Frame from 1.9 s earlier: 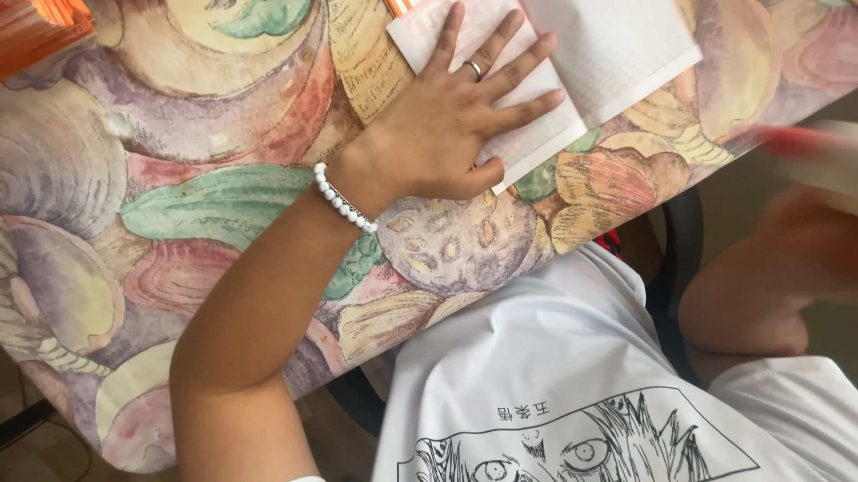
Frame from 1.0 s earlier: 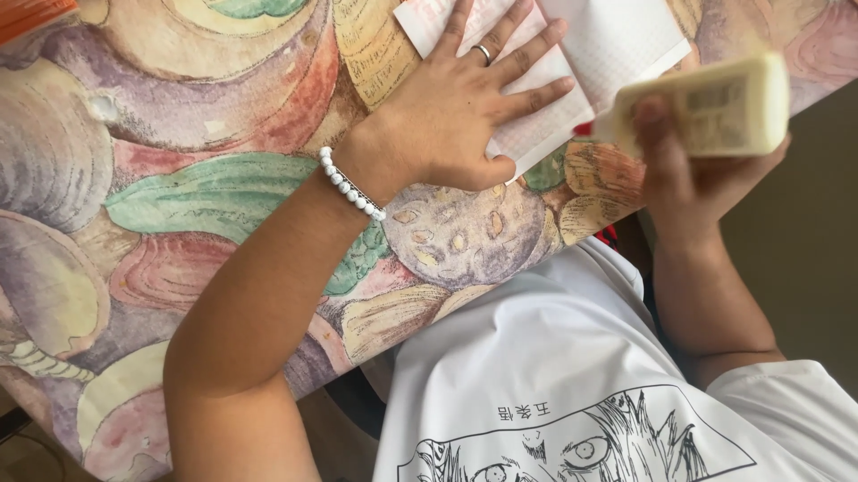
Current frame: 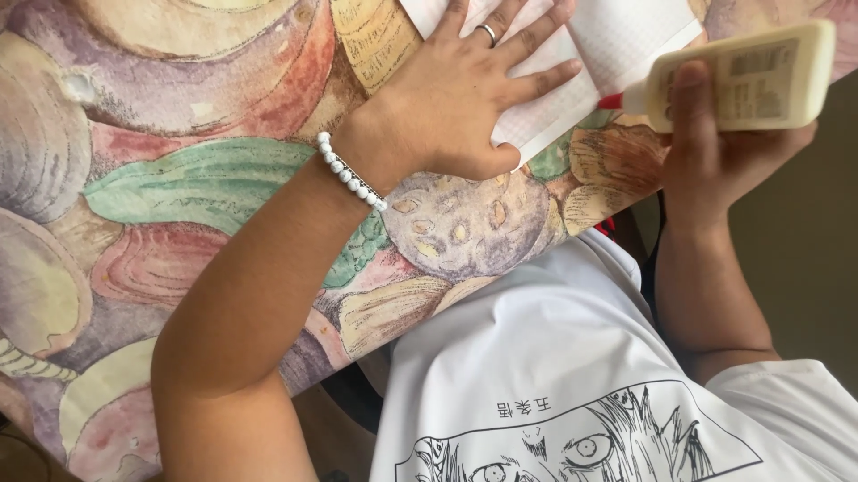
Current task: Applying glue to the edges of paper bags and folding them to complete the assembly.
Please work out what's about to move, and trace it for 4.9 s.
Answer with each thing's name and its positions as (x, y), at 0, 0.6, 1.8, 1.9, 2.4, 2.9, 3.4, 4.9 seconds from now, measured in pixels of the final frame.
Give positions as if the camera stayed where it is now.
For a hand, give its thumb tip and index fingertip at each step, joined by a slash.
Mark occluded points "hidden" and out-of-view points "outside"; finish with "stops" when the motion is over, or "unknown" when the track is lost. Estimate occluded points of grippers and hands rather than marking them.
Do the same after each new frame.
glue bottle with red nozzle: (732, 83) (654, 130) (735, 76) (720, 85) (759, 67) (854, 49) (705, 141) (760, 97)
orange and white paper bag: (563, 33) (563, 31) (565, 32) (566, 31) (563, 28) (580, 33) (583, 32) (562, 47)
left hand: (522, 153)/(580, 60) (528, 153)/(578, 61) (520, 148)/(579, 60) (522, 149)/(578, 60) (519, 149)/(560, 66) (583, 83)/(622, 38) (566, 150)/(600, 93) (543, 147)/(583, 92)
right hand: (681, 67)/(719, 80) (610, 118)/(633, 113) (690, 66)/(727, 75) (676, 72)/(702, 83) (727, 52)/(781, 65) outside/(811, 45) (636, 138)/(694, 113) (702, 81)/(756, 79)

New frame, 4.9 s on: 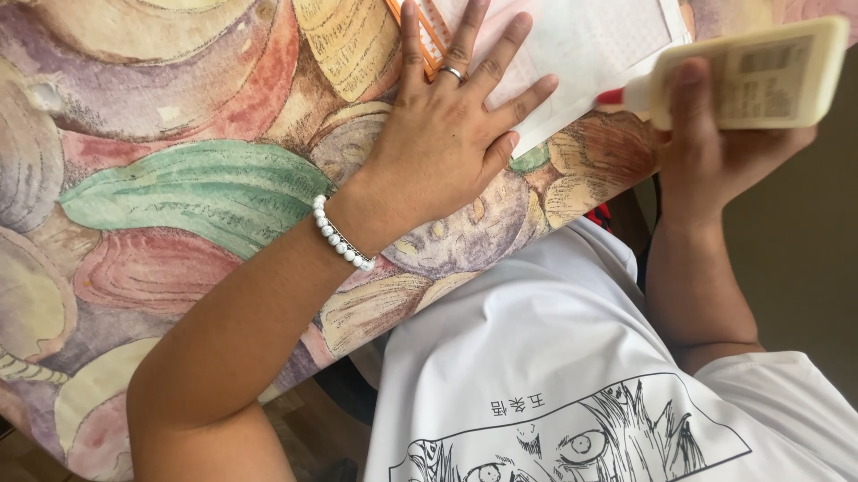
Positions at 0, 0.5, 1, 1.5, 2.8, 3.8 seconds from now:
glue bottle with red nozzle: (741, 80) (766, 63) (780, 55) (793, 55) outside outside
orange and white paper bag: (536, 33) (539, 34) (539, 32) (542, 33) (558, 39) (586, 205)
left hand: (521, 139)/(560, 81) (521, 137)/(558, 81) (521, 137)/(557, 82) (519, 141)/(554, 83) (496, 130)/(521, 131) (513, 129)/(520, 156)
right hand: (683, 64)/(742, 61) (729, 49)/(822, 55) (739, 35)/(820, 44) (749, 39)/(822, 57) outside (626, 142)/(582, 128)

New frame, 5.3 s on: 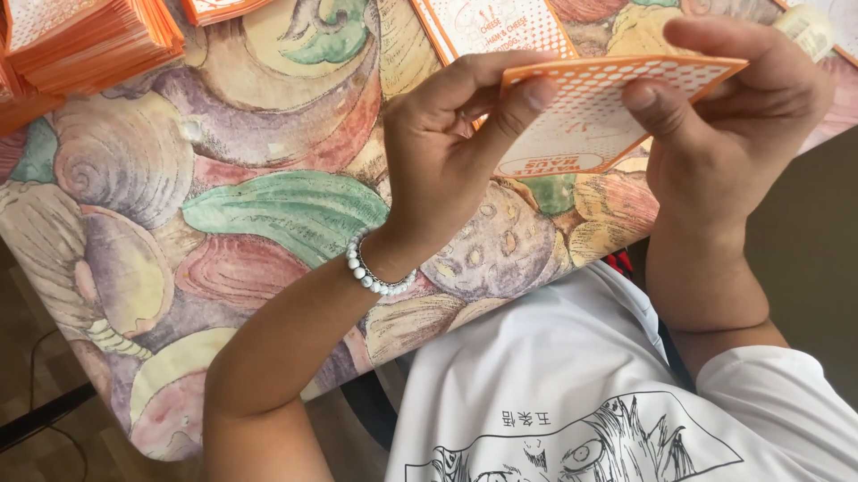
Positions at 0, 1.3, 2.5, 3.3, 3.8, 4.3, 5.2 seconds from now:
orange and white paper bag: (603, 118) (592, 113) (636, 97) (567, 144) (575, 151) (584, 150) hidden
left hand: (541, 90)/(545, 67) (434, 60)/(479, 13) (510, 66)/(509, 73) (526, 254)/(529, 190) (516, 244)/(520, 197) (516, 241)/(525, 200) (565, 301)/(582, 251)
right hand: (637, 88)/(686, 30) (576, 148)/(627, 35) (691, 65)/outside (582, 117)/(583, 100) (632, 85)/(603, 81) (646, 81)/(617, 85) unknown

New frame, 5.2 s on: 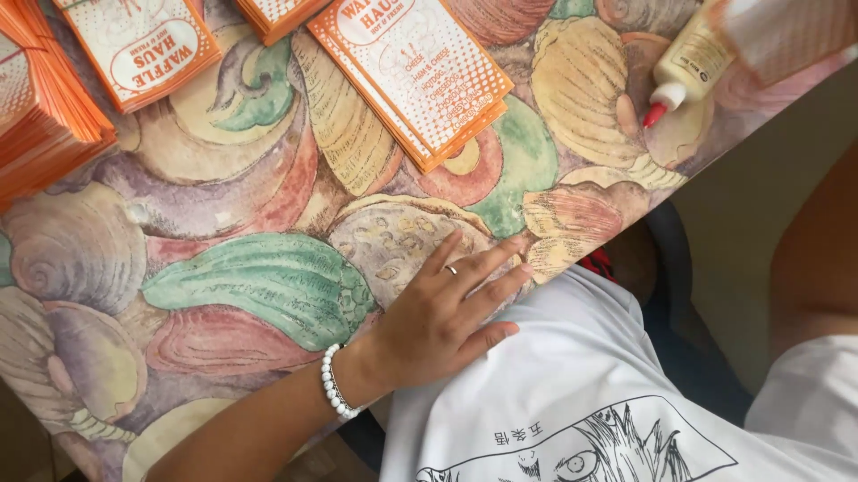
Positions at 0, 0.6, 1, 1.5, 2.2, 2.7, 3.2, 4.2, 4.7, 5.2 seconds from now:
glue bottle with red nozzle: (696, 59) (696, 59) (696, 59) (696, 59) (696, 59) (694, 35) (667, 70) (600, 155) (613, 152) (601, 150)
orange and white paper bag: (413, 60) (413, 60) (413, 60) (436, 66) (425, 118) (436, 114) (434, 127) (433, 139) stops
left hand: (521, 327)/(529, 275) (457, 228)/(442, 157) (446, 219)/(433, 146) (445, 215)/(434, 143) (424, 228)/(438, 188) (441, 227)/(450, 200) (430, 235)/(442, 216) (428, 241)/(454, 231) stops

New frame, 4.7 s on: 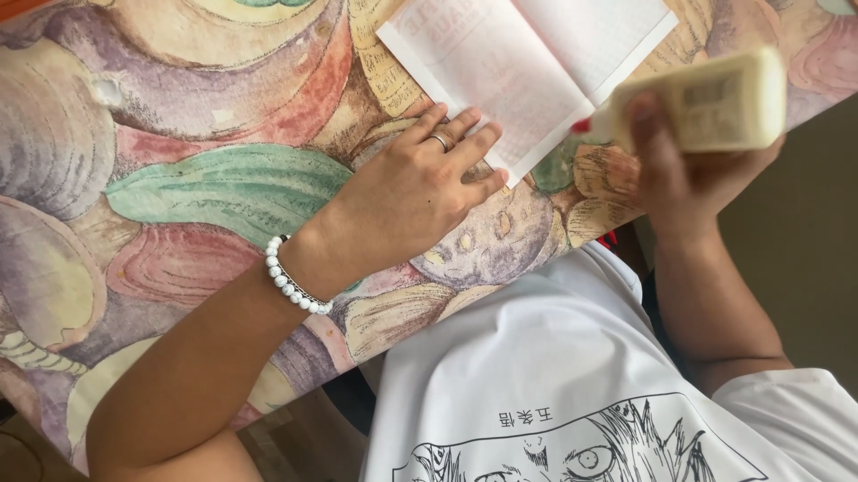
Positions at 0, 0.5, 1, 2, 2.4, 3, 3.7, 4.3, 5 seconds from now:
glue bottle with red nozzle: (697, 107) (691, 101) (677, 126) (832, 45) outside (769, 125) (686, 121) (663, 123) (824, 53)
orange and white paper bag: (532, 43) (533, 41) (532, 41) (535, 75) (566, 64) (564, 37) stops
left hand: (467, 183)/(498, 176) (469, 182)/(498, 175) (466, 181)/(501, 175) (510, 186)/(542, 182) (517, 141)/(539, 100) (541, 137)/(568, 103) (537, 143)/(570, 96) stops
right hand: (646, 101)/(742, 86) (635, 90)/(674, 95) (627, 122)/(691, 67) (823, 28)/(773, 51) (851, 36)/(793, 53) (660, 132)/(696, 105) (600, 125)/(635, 113) (580, 130)/(607, 133) (766, 34)/(776, 51)

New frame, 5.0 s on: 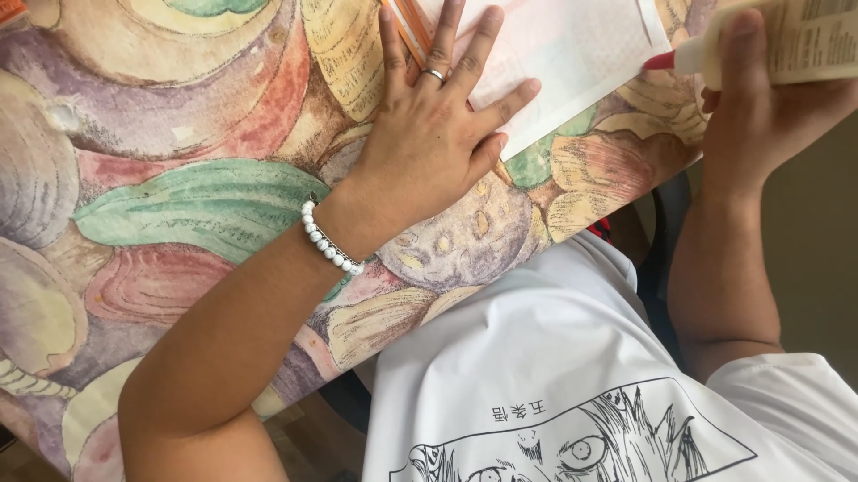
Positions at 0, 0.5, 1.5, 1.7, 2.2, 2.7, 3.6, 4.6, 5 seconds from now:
glue bottle with red nozzle: (784, 40) (819, 28) outside stops
orange and white paper bag: (530, 29) (530, 27) (502, 39) (520, 53) (540, 51) (545, 196) (566, 46) (564, 120) (561, 127)
left hand: (511, 137)/(542, 83) (508, 134)/(540, 85) (503, 161)/(501, 136) (493, 167)/(494, 149) (530, 172)/(483, 159) (489, 130)/(505, 136) (461, 76)/(461, 76) (507, 81)/(511, 54) (516, 85)/(520, 44)
right hand: (748, 7)/(762, 23) outside/(777, 18) outside (558, 20)/outside (562, 7)/(598, 3) (620, 121)/(562, 127) (645, 0)/outside (627, 46)/outside (551, 91)/(574, 30)

